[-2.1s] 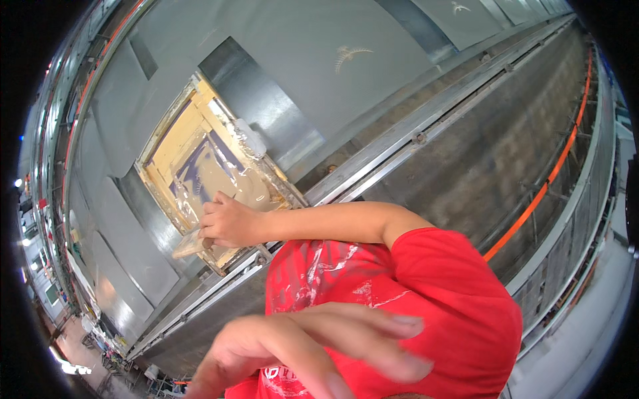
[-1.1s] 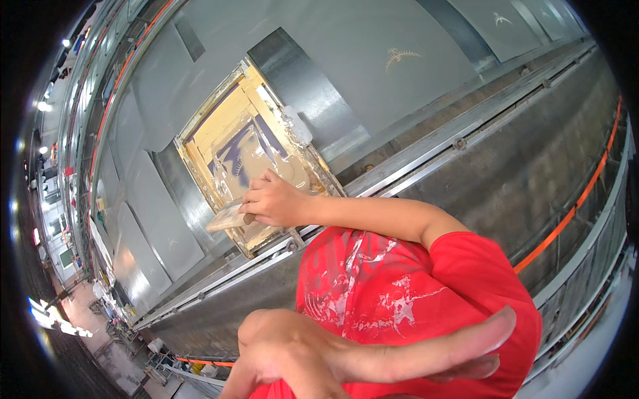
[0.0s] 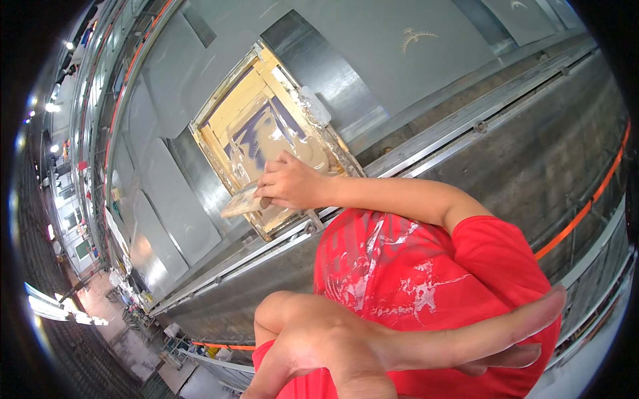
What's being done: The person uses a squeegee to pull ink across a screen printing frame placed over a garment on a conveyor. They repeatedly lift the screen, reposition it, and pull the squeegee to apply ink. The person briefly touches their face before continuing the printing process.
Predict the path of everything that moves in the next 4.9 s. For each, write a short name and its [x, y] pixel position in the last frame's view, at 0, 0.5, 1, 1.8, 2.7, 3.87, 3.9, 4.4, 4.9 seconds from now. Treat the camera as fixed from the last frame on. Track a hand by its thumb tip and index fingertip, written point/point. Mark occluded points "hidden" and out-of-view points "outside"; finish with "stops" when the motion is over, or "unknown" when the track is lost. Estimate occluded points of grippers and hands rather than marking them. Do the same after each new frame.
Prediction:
wooden screen printing frame: [270, 140] [270, 140] [270, 140] [270, 140] [270, 140] [281, 134] [281, 135] [279, 131] [291, 127]
wooden squeegee: [245, 202] [245, 204] [244, 204] [247, 211] [256, 206] [322, 164] [324, 166] [298, 181] [320, 164]
left hand: outside outside [302, 392]/[381, 368] [269, 283]/[274, 279] [309, 299]/[311, 304] [310, 187]/[307, 168] [311, 189]/[311, 169] [283, 207]/[278, 195] [305, 179]/[305, 164]
right hand: [271, 204]/[259, 197] [270, 205]/[261, 198] [270, 204]/[257, 198] [277, 206]/[262, 202] [287, 193]/[267, 191] [317, 73]/[316, 68] [316, 73]/[315, 69] [328, 63]/[328, 63] [349, 59]/[348, 57]

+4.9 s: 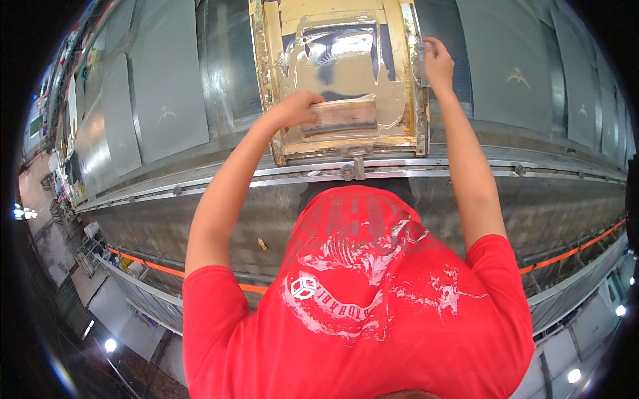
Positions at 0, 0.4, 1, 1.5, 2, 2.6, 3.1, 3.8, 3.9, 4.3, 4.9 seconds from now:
wooden screen printing frame: [339, 66] [338, 60] [338, 60] [338, 60] [338, 60] [338, 60] [313, 74] [218, 94] [220, 96] [232, 89] [236, 90]
wooden squeegee: [339, 115] [336, 41] [349, 118] [351, 66] [346, 32] [351, 113] [342, 121] [238, 138] [238, 140] [241, 164] [222, 63]
left hand: [317, 121]/[323, 107] [311, 51]/[316, 38] [319, 126]/[333, 112] [320, 76]/[330, 63] [316, 44]/[322, 30] [322, 127]/[331, 110] [313, 138]/[322, 116] [220, 155]/[222, 139] [221, 158]/[223, 142] [221, 176]/[227, 161] [205, 75]/[211, 64]
right hand: [426, 44]/[423, 41] [368, 29]/[370, 12] [379, 136]/[373, 116] [387, 77]/[379, 58] [382, 39]/[376, 23] [388, 118]/[388, 97] [425, 31]/[425, 28] [293, 54]/[292, 51] [294, 54]/[294, 51] [298, 49]/[297, 43] [238, 66]/[238, 49]

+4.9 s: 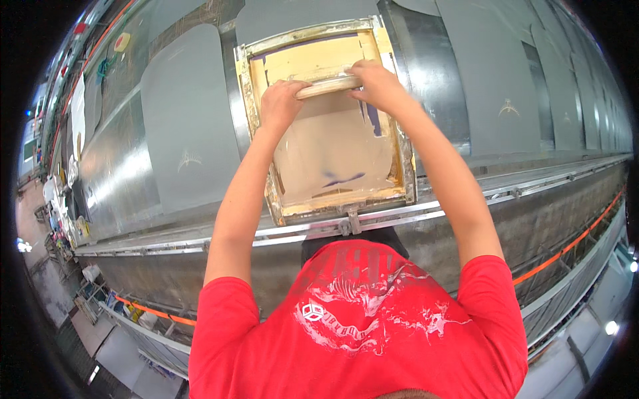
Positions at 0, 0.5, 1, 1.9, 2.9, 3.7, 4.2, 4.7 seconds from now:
wooden screen printing frame: [326, 122] [326, 122] [326, 122] [326, 122] [217, 151] [209, 162] [186, 166] [186, 166]
wooden squeegee: [327, 87] [336, 152] [335, 133] [339, 145] [234, 192] [225, 225] [200, 132] [211, 175]
left hand: [299, 96]/[309, 85] [309, 160]/[320, 147] [306, 142]/[318, 130] [311, 155]/[320, 142] [221, 209]/[221, 193] [212, 235]/[214, 223] [186, 145]/[190, 133] [197, 182]/[198, 172]
right hand: [351, 93]/[350, 75] [367, 160]/[359, 142] [368, 141]/[359, 125] [371, 153]/[362, 137] [282, 109]/[286, 105] [269, 120]/[273, 115] [218, 136]/[213, 121] [234, 180]/[222, 165]

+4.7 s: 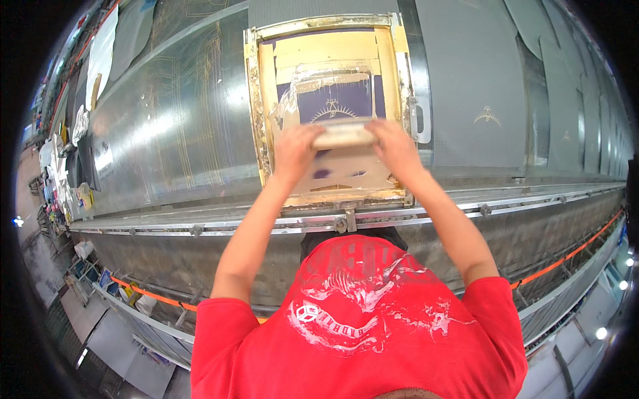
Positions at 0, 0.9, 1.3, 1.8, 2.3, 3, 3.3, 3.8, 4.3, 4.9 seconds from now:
wooden screen printing frame: [332, 110] [332, 110] [332, 110] [332, 110] [335, 114] [337, 104] [309, 102] [261, 104] [195, 216] [220, 320]
wooden squeegee: [342, 135] [342, 86] [344, 92] [343, 169] [334, 87] [250, 155] [225, 157] hidden hidden hidden
left hand: [311, 141]/[320, 128] [307, 92]/[317, 81] [311, 97]/[321, 87] [311, 171]/[324, 160] [307, 105]/[316, 88] [245, 172]/[238, 168] [218, 165]/[216, 165] [205, 196]/[205, 196] [185, 294]/[182, 284] [212, 338]/[212, 326]
right hand: [375, 146]/[368, 126] [371, 94]/[367, 78] [373, 100]/[370, 87] [370, 178]/[368, 160] [417, 90]/[416, 86] [428, 104]/[423, 98] [432, 111]/[430, 102] [452, 103]/[448, 93] [296, 230]/[288, 199] [271, 354]/[259, 349]

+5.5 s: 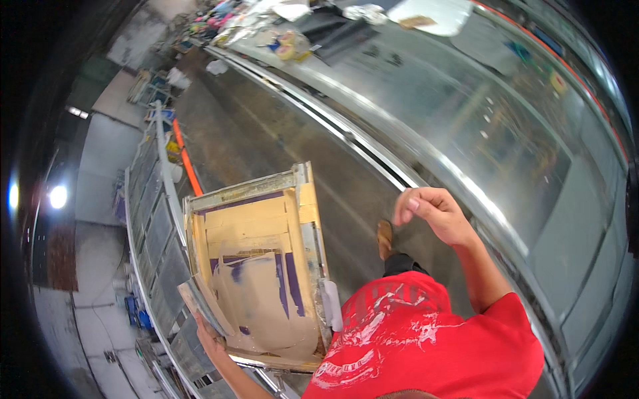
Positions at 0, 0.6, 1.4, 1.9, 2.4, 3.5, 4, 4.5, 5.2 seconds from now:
wooden screen printing frame: [260, 274] [230, 230] [208, 125] [192, 128] [181, 115] [175, 77] [176, 68] [173, 67] [170, 67]
wooden squeegee: [200, 309] [192, 273] [165, 183] [160, 152] [155, 133] [157, 87] [157, 74] stops
left hand: [195, 314]/[205, 309] [196, 258]/[201, 261] [187, 126]/[189, 133] [155, 151]/[160, 158] [149, 133]/[154, 138] [151, 87]/[153, 94] [152, 73]/[154, 79] stops
right hand: [409, 211]/[402, 217] [287, 212]/[271, 229] [224, 89]/[217, 97] [195, 34]/[175, 42] [173, 49]/[163, 50] [201, 42]/[200, 43] [234, 65]/[234, 66] [219, 54]/[220, 55] [189, 43]/[190, 43]

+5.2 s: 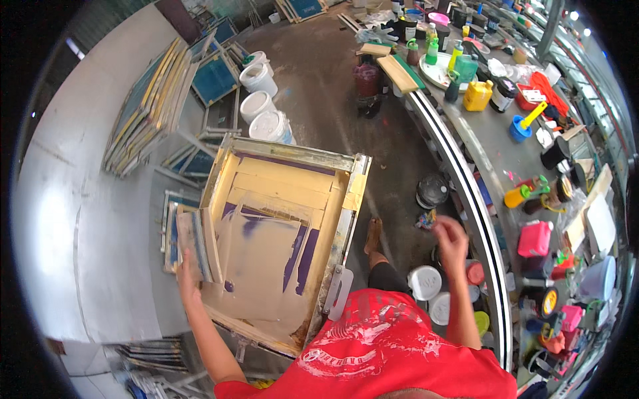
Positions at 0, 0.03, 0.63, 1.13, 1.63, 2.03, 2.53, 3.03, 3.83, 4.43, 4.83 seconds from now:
wooden screen printing frame: [277, 244] [276, 233] [261, 147] [253, 90] [261, 54] [272, 31] [319, 7] outside [426, 7] [432, 16] [431, 10]
wooden squeegee: [198, 244] [199, 232] [209, 156] [213, 98] [228, 58] [247, 30] outside outside [426, 2] [431, 7] outside
left hand: [188, 249]/[193, 251] [188, 236]/[192, 239] [197, 154]/[199, 163] [216, 91]/[216, 100] [231, 51]/[230, 59] [246, 30]/[244, 32] outside outside outside/[423, 4] [430, 3]/[429, 9] outside
right hand: [438, 238]/[437, 233] [446, 213]/[444, 208] outside outside outside [292, 20]/[292, 26] outside/[317, 4] outside/[390, 1] [412, 11]/[414, 16] [453, 5]/[457, 8] [465, 7]/[467, 11]

